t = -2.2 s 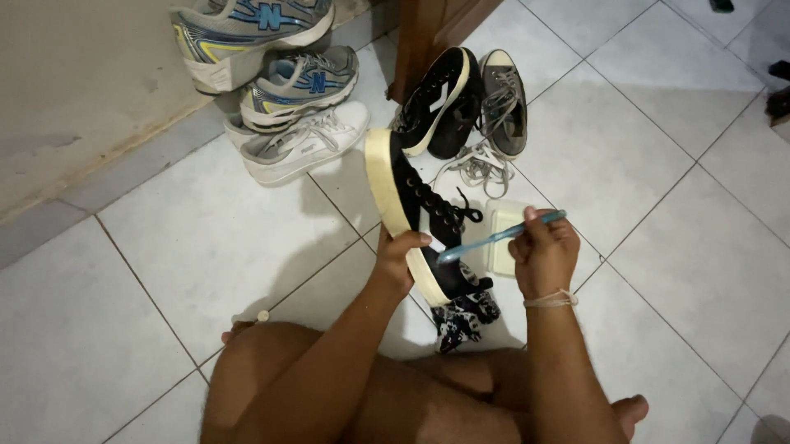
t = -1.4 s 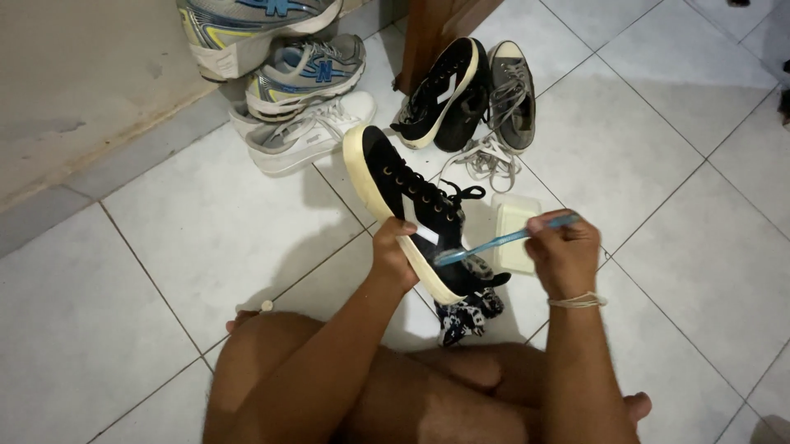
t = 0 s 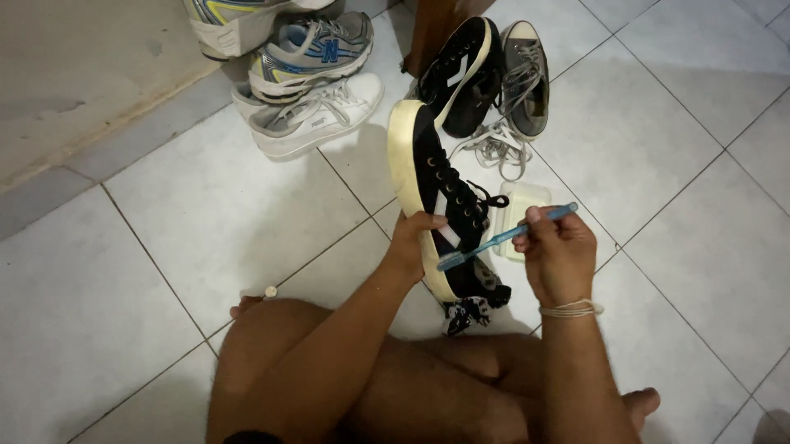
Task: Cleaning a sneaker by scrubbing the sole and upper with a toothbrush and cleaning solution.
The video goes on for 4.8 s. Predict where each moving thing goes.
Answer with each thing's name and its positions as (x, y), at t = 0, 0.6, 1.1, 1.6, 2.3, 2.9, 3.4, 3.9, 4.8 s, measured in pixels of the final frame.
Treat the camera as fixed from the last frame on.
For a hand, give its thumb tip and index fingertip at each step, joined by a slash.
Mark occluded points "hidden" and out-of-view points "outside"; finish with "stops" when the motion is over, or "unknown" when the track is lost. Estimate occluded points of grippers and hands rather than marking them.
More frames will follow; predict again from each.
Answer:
black sneaker with cream sole: (438, 206) (429, 207) (429, 206) (434, 206) (428, 206) (430, 207) (427, 207) (442, 208) (459, 267)
blue toothbrush: (507, 236) (514, 228) (501, 238) (508, 232) (535, 214) (521, 223) (537, 220) (545, 216) (487, 254)
left hand: (441, 224)/(435, 198) (424, 204)/(432, 189) (423, 197)/(438, 186) (432, 211)/(431, 190) (421, 205)/(432, 188) (431, 206)/(435, 183) (427, 204)/(431, 185) (444, 211)/(441, 190) (490, 243)/(469, 249)
right hand: (535, 209)/(541, 215) (549, 207)/(558, 216) (529, 213)/(535, 221) (543, 208)/(546, 222) (575, 188)/(575, 201) (560, 191)/(560, 203) (573, 190)/(573, 201) (586, 189)/(583, 201) (497, 227)/(509, 234)

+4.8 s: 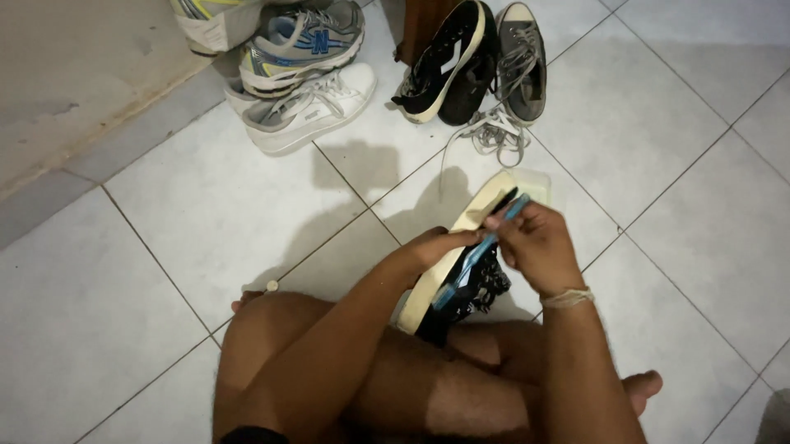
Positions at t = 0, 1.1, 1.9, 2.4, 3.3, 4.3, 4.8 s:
black sneaker with cream sole: (454, 261) (455, 244) (457, 238) (450, 237) (450, 232) (444, 202) (439, 200)
blue toothbrush: (481, 248) (484, 241) (493, 248) (517, 220) (512, 235) (500, 237) (505, 244)
left hand: (484, 237)/(465, 243) (453, 203)/(465, 219) (465, 216)/(458, 230) (449, 215)/(453, 224) (463, 212)/(456, 229) (443, 207)/(441, 193) (436, 199)/(434, 187)
right hand: (491, 220)/(503, 227) (505, 209)/(514, 225) (505, 212)/(512, 225) (542, 188)/(544, 198) (528, 205)/(535, 211) (523, 204)/(525, 212) (524, 214)/(527, 224)

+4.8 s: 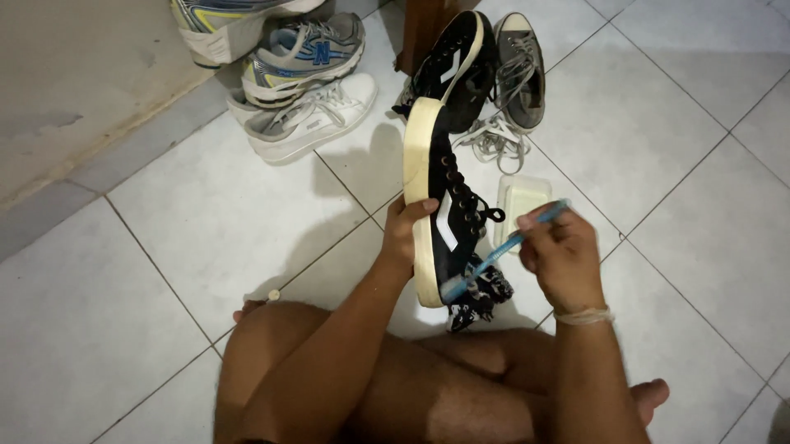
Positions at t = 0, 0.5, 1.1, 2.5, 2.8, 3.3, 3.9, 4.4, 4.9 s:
black sneaker with cream sole: (438, 205) (435, 205) (435, 204) (426, 202) (419, 202) (421, 207) (444, 208) stops
blue toothbrush: (505, 248) (493, 241) (507, 232) (548, 212) (545, 211) (519, 216) (514, 232) (504, 239) (502, 237)
left hand: (435, 204)/(434, 192) (434, 204)/(432, 191) (429, 201)/(431, 192) (431, 217)/(426, 195) (424, 214)/(415, 195) (418, 215)/(424, 201) (456, 229)/(440, 197) (455, 221)/(436, 194) (455, 222)/(441, 200)
right hand: (523, 217)/(527, 227) (512, 210)/(515, 219) (537, 200)/(540, 210) (592, 189)/(593, 200) (588, 188)/(587, 198) (557, 189)/(557, 199) (537, 205)/(538, 212) (519, 215)/(521, 220) (518, 217)/(524, 217)

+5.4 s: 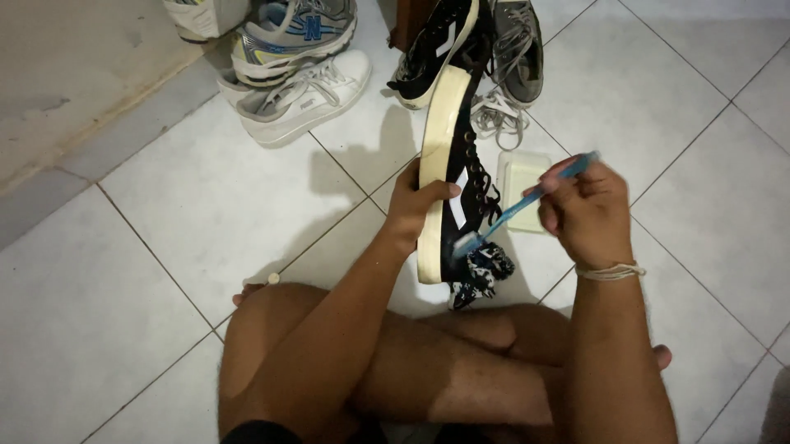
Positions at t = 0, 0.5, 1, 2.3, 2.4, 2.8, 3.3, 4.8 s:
blue toothbrush: (525, 202) (519, 202) (532, 189) (505, 221) (507, 226) (528, 198) (551, 189) (547, 176)
left hand: (461, 190)/(447, 170) (461, 193)/(447, 167) (444, 176)/(443, 166) (448, 176)/(447, 167) (453, 174)/(448, 165) (451, 175)/(448, 167) stops
right hand: (548, 175)/(549, 178) (550, 172)/(550, 177) (569, 159)/(567, 169) (524, 195)/(528, 190) (522, 201)/(528, 194) (557, 171)/(559, 172) (576, 173)/(587, 169) (581, 156)/(584, 155)

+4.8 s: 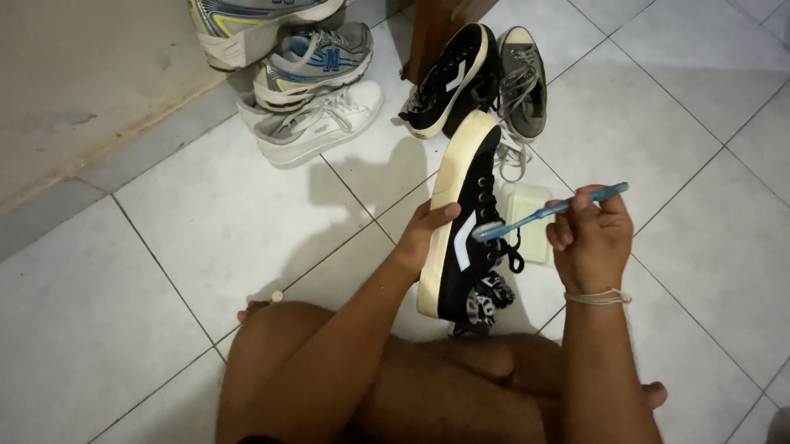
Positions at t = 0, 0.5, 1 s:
left hand: (458, 210)/(463, 204) (477, 213)/(467, 207) (489, 214)/(465, 211)
right hand: (582, 194)/(586, 193) (585, 196)/(590, 193) (567, 206)/(571, 206)

